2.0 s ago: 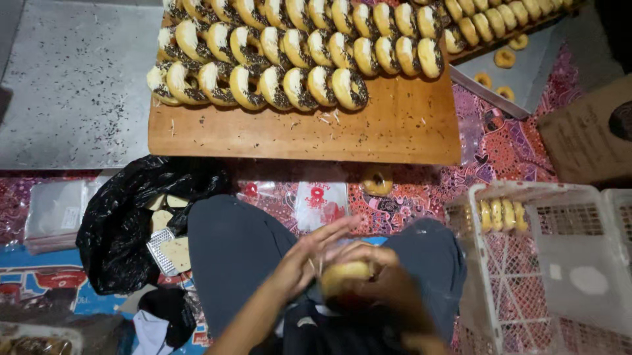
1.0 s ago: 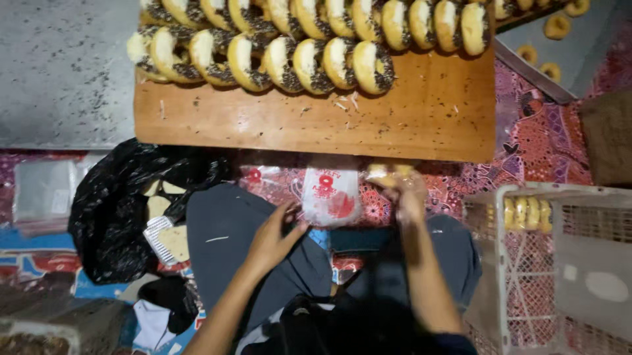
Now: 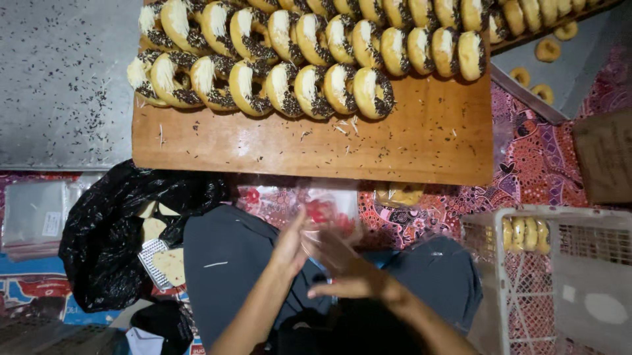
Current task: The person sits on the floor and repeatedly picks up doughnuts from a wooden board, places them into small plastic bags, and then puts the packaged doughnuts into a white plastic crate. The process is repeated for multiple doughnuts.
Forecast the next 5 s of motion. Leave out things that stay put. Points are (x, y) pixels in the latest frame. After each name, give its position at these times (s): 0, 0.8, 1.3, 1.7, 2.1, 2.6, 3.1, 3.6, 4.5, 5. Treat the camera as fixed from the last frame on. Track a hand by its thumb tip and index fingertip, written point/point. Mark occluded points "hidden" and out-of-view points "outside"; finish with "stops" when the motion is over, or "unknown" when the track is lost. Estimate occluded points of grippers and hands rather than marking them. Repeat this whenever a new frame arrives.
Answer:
bagged doughnut: (401, 194) (401, 194) (401, 194) (401, 194) (401, 194) (401, 194) (401, 194) (401, 194) (488, 246) (539, 277)
doughnut with chocolate sprinkles and cheese: (373, 94) (408, 155) (384, 260) (358, 233) (385, 306) outside (266, 273) (248, 267) (432, 224) (540, 275)
clear plastic bag with red logo: (326, 219) (313, 204) (350, 230) (359, 239) (385, 302) (319, 289) (266, 278) (248, 270) (433, 224) (540, 275)
left hand: (296, 205)/(301, 199) (285, 193)/(302, 183) (334, 225)/(356, 216) (367, 235)/(375, 226) (375, 274)/(389, 264) outside (241, 278)/(243, 268) (225, 287)/(222, 286) (426, 229)/(421, 205) (377, 250)/(372, 232)
right hand: (329, 253)/(329, 213) (383, 168)/(459, 159) (376, 293)/(472, 255) (380, 281)/(462, 256) (410, 288)/(404, 268) outside/(363, 322) (292, 260)/(285, 258) (275, 261)/(276, 263) (451, 234)/(445, 213) (550, 280)/(554, 269)

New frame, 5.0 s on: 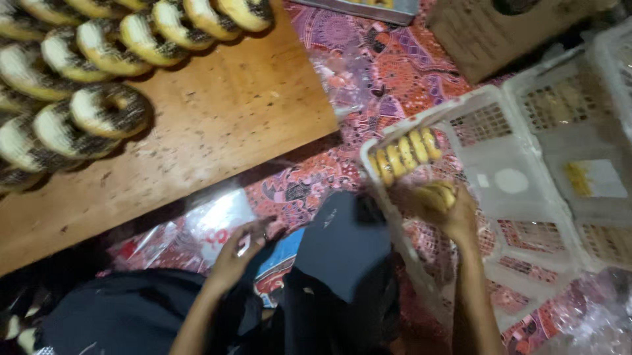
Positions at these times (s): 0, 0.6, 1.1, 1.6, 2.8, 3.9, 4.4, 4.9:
bagged doughnut: (427, 200) (403, 221) (403, 221) hidden hidden hidden hidden hidden
bagged doughnut: (433, 198) (408, 221) (408, 221) hidden hidden hidden hidden hidden
doughnut with chocolate sprinkles and cheese: (440, 194) (423, 216) stops
doughnut with chocolate sprinkles and cheese: (111, 110) (111, 110) (111, 110) (111, 110) (119, 107) (185, 304) (165, 270) outside
clear plastic bag with red logo: (440, 194) (423, 216) stops
clear plastic bag with red logo: hidden (217, 236) (215, 228) (217, 253) (117, 257) (162, 256) (178, 258) (207, 353)
left hand: (261, 241)/(257, 223) (201, 234)/(179, 221) (182, 215)/(165, 207) (206, 217)/(220, 213) (92, 254)/(109, 241) (126, 248)/(161, 223) (177, 258)/(198, 242) (192, 318)/(207, 308)
right hand: (438, 199)/(447, 184) (229, 228)/(230, 215) (229, 230)/(226, 219) (224, 250)/(227, 231) (121, 122)/(173, 73) (209, 299)/(264, 221) (203, 304)/(230, 243) (217, 329)/(200, 317)

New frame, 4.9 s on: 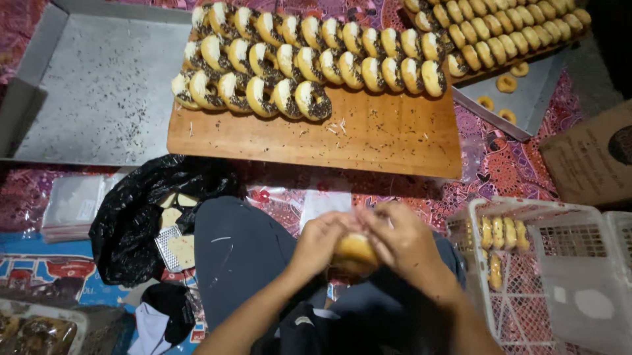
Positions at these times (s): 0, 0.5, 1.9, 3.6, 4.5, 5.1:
doughnut with chocolate sprinkles and cheese: (354, 254) (333, 279) (378, 187) stops
doughnut with chocolate sprinkles and cheese: (313, 101) (313, 101) (313, 101) (313, 101) (327, 166) (316, 189)
clear plastic bag with red logo: (353, 250) (329, 271) (377, 186) stops
clear plastic bag with red logo: hidden hidden (327, 204) (232, 174) (268, 173) (318, 194)
left hand: (346, 225)/(355, 226) (325, 264)/(343, 250) (304, 200)/(303, 197) (220, 175)/(237, 172) (248, 168)/(264, 162) (318, 186)/(331, 185)
right hand: (374, 231)/(370, 215) (343, 291)/(334, 269) (356, 201)/(359, 180) (305, 130)/(328, 100) (321, 190)/(379, 136) (340, 209)/(385, 166)

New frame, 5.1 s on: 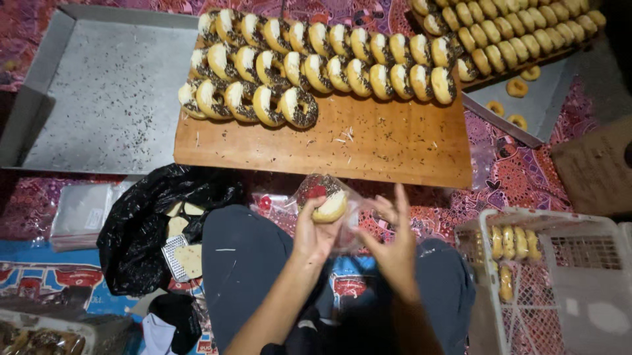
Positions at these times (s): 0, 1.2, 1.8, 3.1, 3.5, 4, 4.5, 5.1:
doughnut with chocolate sprinkles and cheese: (324, 199) (318, 263) (256, 228) (397, 204) stops
doughnut with chocolate sprinkles and cheese: (298, 107) (298, 107) (298, 107) (298, 107) (331, 133) (342, 166) (326, 194) (351, 273)
clear plastic bag with red logo: (326, 204) (318, 267) (256, 228) (397, 204) stops
clear plastic bag with red logo: hidden (329, 213) (329, 213) (256, 197) (233, 205) (277, 184) (325, 196) (351, 273)
left hand: (326, 195)/(339, 193) (301, 232)/(311, 228) (240, 241)/(237, 234) (244, 198)/(260, 194) (219, 203)/(241, 199) (257, 178)/(281, 169) (326, 198)/(333, 195) (346, 249)/(355, 252)
right hand: (348, 221)/(396, 177) (329, 240)/(321, 236) (285, 227)/(284, 222) (303, 163)/(311, 147) (332, 169)/(362, 121) (343, 197)/(395, 141) (332, 228)/(393, 184) (361, 258)/(357, 241)

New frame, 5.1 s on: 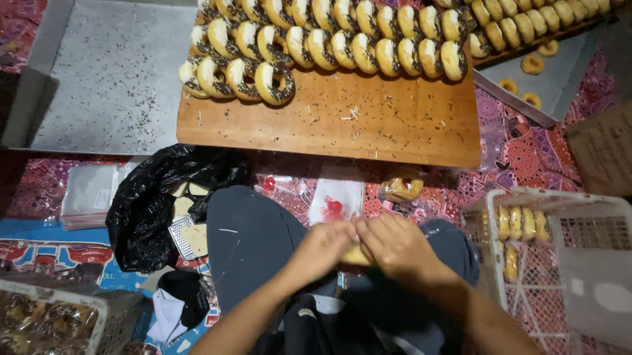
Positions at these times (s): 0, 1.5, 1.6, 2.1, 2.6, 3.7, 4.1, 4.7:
doughnut with chocolate sprinkles and cheese: hidden hidden hidden (500, 263) hidden (527, 270) stops
doughnut with chocolate sprinkles and cheese: (402, 187) hidden hidden (505, 272) hidden (541, 269) stops
doughnut with chocolate sprinkles and cheese: (355, 254) (388, 189) (408, 194) (500, 288) hidden (553, 268) stops
doughnut with chocolate sprinkles and cheese: (275, 83) (275, 83) (275, 83) (275, 83) (275, 83) (275, 83) (280, 90) (305, 131)
clear plastic bag with red logo: (402, 187) hidden hidden (517, 266) hidden hidden hidden hidden
clear plastic bag with red logo: (355, 254) (390, 183) (413, 190) (521, 278) hidden hidden hidden hidden
clear plastic bag with red logo: hidden hidden hidden (355, 203) (355, 203) (316, 202) (220, 194) (262, 176)
left hand: (351, 232)/(360, 235) (369, 188)/(365, 182) (398, 184)/(393, 182) (408, 256)/(408, 230) (328, 216)/(322, 197) (313, 204)/(303, 205) (202, 197)/(218, 189) (242, 169)/(255, 161)
right hand: (366, 241)/(362, 224) (395, 187)/(396, 188) (417, 184)/(414, 185) (535, 273)/(554, 252) (522, 231)/(546, 219) (322, 226)/(318, 202) (271, 109)/(310, 71) (298, 155)/(352, 97)

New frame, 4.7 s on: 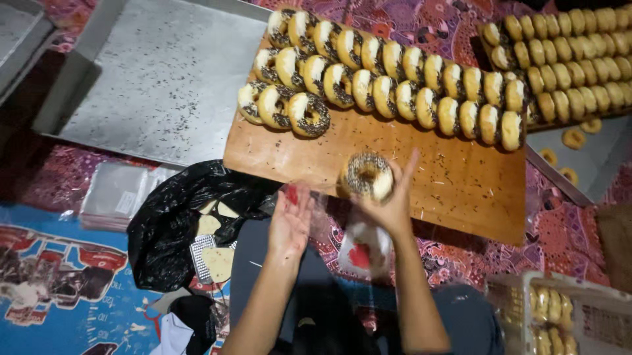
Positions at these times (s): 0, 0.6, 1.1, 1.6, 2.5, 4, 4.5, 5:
doughnut with chocolate sprinkles and cheese: (367, 177) (365, 237) (391, 284) (398, 347) (279, 256) (421, 245) stops
doughnut with chocolate sprinkles and cheese: (308, 114) (308, 114) (308, 114) (308, 114) (308, 114) (308, 114) (308, 114) (355, 240)
clear plastic bag with red logo: (299, 205) (364, 240) (392, 286) (404, 346) (279, 257) (421, 245) stops
clear plastic bag with red logo: hidden hidden hidden (358, 244) (358, 244) (266, 234) (231, 235) (310, 213)
left hand: (278, 194)/(292, 186) (346, 229)/(366, 224) (391, 291)/(389, 260) (392, 335)/(397, 327) (258, 277)/(253, 279) (252, 216)/(268, 213) (204, 218)/(227, 209) (285, 201)/(304, 194)
right hand: (351, 199)/(421, 151) (363, 271)/(432, 219) (415, 264)/(407, 260) (425, 317)/(429, 292) (307, 257)/(306, 257) (332, 180)/(340, 156) (345, 192)/(384, 138) (354, 255)/(415, 201)

